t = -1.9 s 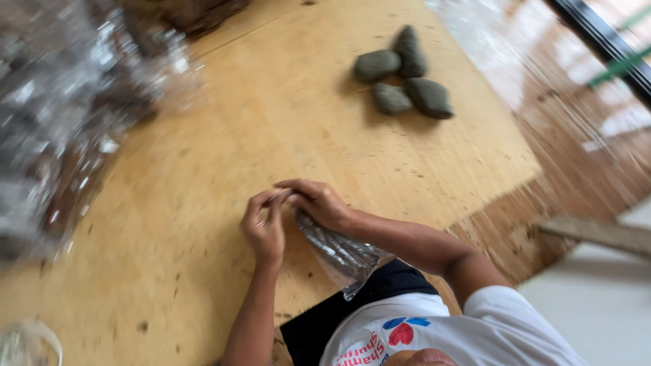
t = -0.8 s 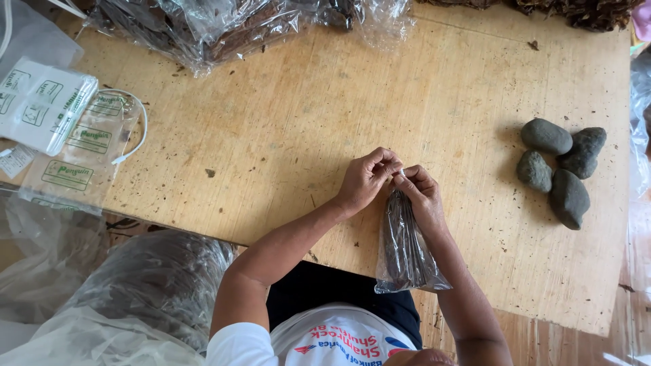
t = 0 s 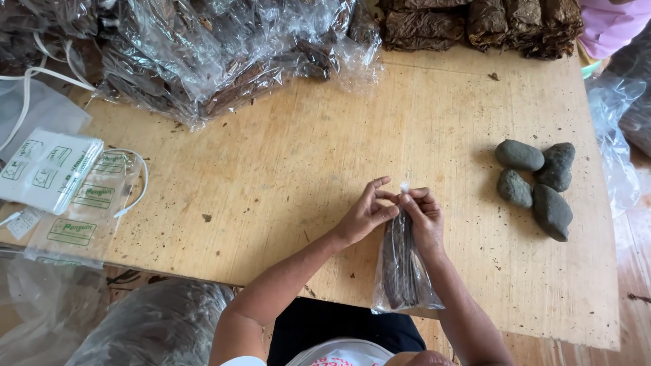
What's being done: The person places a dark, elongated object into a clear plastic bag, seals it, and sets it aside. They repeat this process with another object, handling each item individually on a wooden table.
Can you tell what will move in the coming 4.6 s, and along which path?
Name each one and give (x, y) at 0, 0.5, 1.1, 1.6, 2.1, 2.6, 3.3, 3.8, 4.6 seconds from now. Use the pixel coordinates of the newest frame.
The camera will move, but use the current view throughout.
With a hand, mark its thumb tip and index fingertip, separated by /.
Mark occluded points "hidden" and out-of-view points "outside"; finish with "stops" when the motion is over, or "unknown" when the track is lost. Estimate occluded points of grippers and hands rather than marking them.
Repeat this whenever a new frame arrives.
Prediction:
clear plastic bag of dark dried leaves: (400, 259) (383, 239) (386, 238) (392, 239) (390, 241) (370, 187) (369, 194) (384, 199) (396, 191)
left hand: (399, 209)/(390, 179) (407, 239)/(401, 222) (408, 237)/(405, 223) (409, 253)/(414, 227) (414, 249)/(410, 224) (390, 184)/(375, 176) (377, 194)/(359, 183) (376, 195)/(373, 189) (348, 163)/(354, 151)
right hand: (403, 195)/(406, 194) (423, 188)/(418, 178) (427, 187)/(425, 181) (431, 190)/(433, 182) (430, 188)/(428, 183) (421, 199)/(400, 177) (413, 191)/(400, 192) (434, 183)/(420, 196) (453, 176)/(430, 193)

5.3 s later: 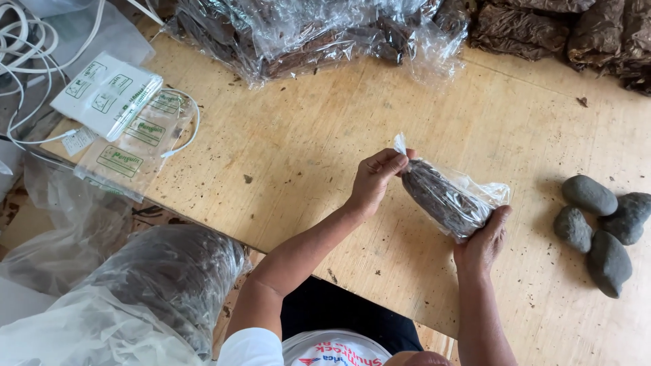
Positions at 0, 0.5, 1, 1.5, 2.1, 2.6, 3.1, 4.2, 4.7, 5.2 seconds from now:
clear plastic bag of dark dried leaves: (446, 199) (442, 198) (443, 200) (427, 189) (409, 182) (419, 191) (408, 195) (407, 200) (405, 201) (419, 193)
left hand: (408, 156)/(412, 155) (394, 148)/(395, 145) (435, 183)/(428, 176) (409, 166)/(407, 159) (403, 166)/(403, 161) (429, 183)/(421, 179) (431, 185)/(428, 164) (410, 174)/(412, 170) (409, 172)/(413, 168) (414, 177)/(407, 170)
right hand: (511, 196)/(482, 206) (509, 200)/(478, 207) (515, 199)/(482, 211) (444, 212)/(456, 207) (460, 214)/(456, 192) (465, 202)/(461, 193) (436, 210)/(436, 205) (411, 226)/(418, 210) (465, 211)/(437, 199) (495, 212)/(479, 182)

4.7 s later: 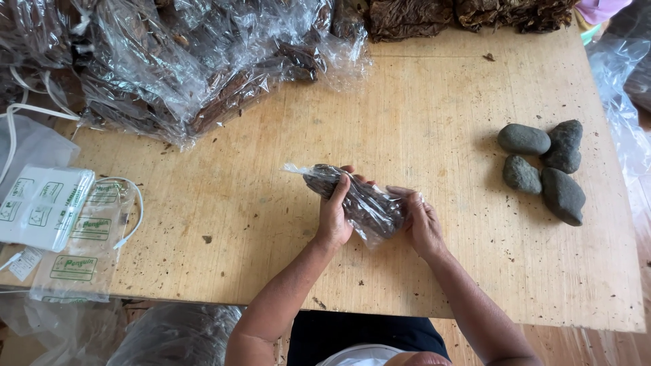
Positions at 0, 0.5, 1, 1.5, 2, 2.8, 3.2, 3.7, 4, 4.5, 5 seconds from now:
clear plastic bag of dark dried leaves: (357, 201) (367, 188) (379, 178) (384, 174) (375, 174) (362, 199) (370, 204) (364, 205) (364, 203) (359, 202) (371, 183)
left hand: (347, 174)/(353, 168) (357, 176)/(351, 170) (326, 171)/(329, 155) (319, 166)/(320, 159) (349, 172)/(347, 169) (335, 169)/(342, 170) (349, 174)/(352, 178) (336, 170)/(343, 171) (335, 171)/(343, 170) (323, 169)/(335, 168) (337, 168)/(337, 160)
right hand: (412, 191)/(387, 188) (436, 183)/(417, 159) (416, 189)/(416, 193) (424, 185)/(419, 191) (414, 188)/(415, 192) (389, 206)/(393, 183) (424, 183)/(398, 186) (423, 183)/(416, 179) (422, 186)/(420, 185) (446, 181)/(429, 180) (405, 193)/(406, 178)

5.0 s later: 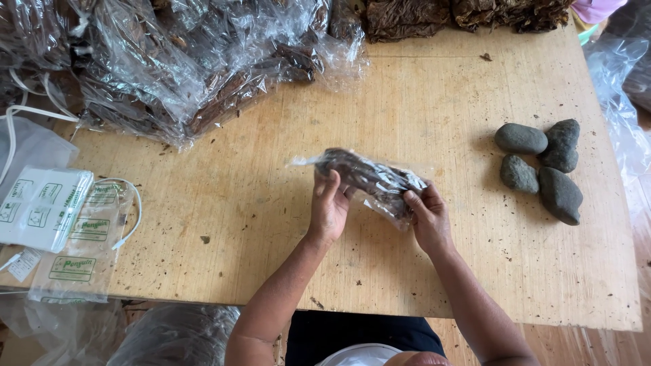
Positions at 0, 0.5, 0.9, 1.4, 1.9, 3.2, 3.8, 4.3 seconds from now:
clear plastic bag of dark dried leaves: (369, 182) (353, 176) (349, 174) (337, 169) (368, 183) (376, 195) (384, 194) (392, 192)
left hand: (336, 167)/(335, 160) (352, 175)/(343, 166) (348, 173)/(336, 165) (331, 165)/(323, 162) (360, 178)/(350, 167) (326, 165)/(337, 158) (323, 165)/(330, 157) (327, 162)/(331, 155)
right hand: (403, 192)/(404, 177) (392, 200)/(394, 183) (390, 204)/(394, 187) (389, 208)/(390, 187) (389, 196)/(390, 190) (431, 183)/(416, 168) (446, 180)/(438, 168) (456, 180)/(442, 171)

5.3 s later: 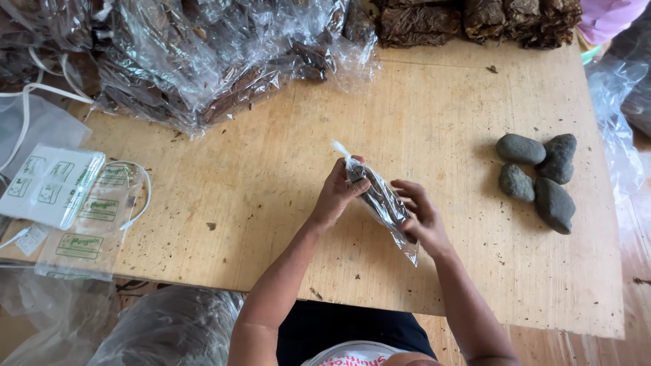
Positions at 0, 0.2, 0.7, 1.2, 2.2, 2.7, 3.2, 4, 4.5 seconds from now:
clear plastic bag of dark dried leaves: (380, 202) (371, 193) (374, 185) (378, 182) (394, 180) (393, 185) (398, 191) stops
left hand: (371, 182)/(362, 159) (355, 171)/(347, 153) (347, 170)/(338, 152) (357, 171)/(346, 152) (369, 185)/(362, 160) (367, 181)/(363, 167) (360, 171)/(376, 173) (367, 182)/(372, 170) (365, 184)/(366, 171)
right hand: (402, 230)/(396, 182) (369, 240)/(382, 187) (401, 213)/(404, 182) (408, 201)/(413, 191) (446, 180)/(435, 187) (448, 181)/(432, 175) (453, 182)/(438, 185) (446, 183)/(437, 190) (456, 178)/(443, 178)

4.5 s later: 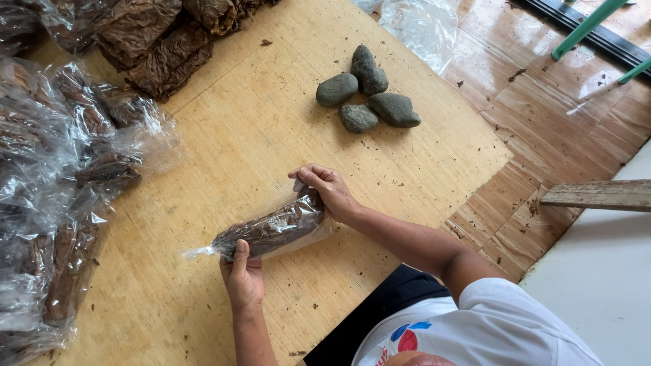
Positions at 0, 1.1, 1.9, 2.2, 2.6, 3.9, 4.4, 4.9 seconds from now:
clear plastic bag of dark dried leaves: (271, 226) (256, 216) (256, 217) (255, 217) (254, 216) (256, 217) (260, 217) (261, 211)
left hand: (242, 242)/(236, 227) (229, 235)/(226, 224) (228, 236)/(221, 224) (228, 235)/(218, 224) (227, 233)/(219, 221) (227, 236)/(220, 223) (211, 242)/(229, 222) (213, 245)/(209, 228)
right hand: (299, 171)/(293, 178) (293, 189)/(293, 195) (289, 191)/(289, 194) (287, 190)/(290, 196) (286, 190)/(286, 193) (290, 187)/(294, 198) (296, 186)/(285, 183) (293, 190)/(290, 183)

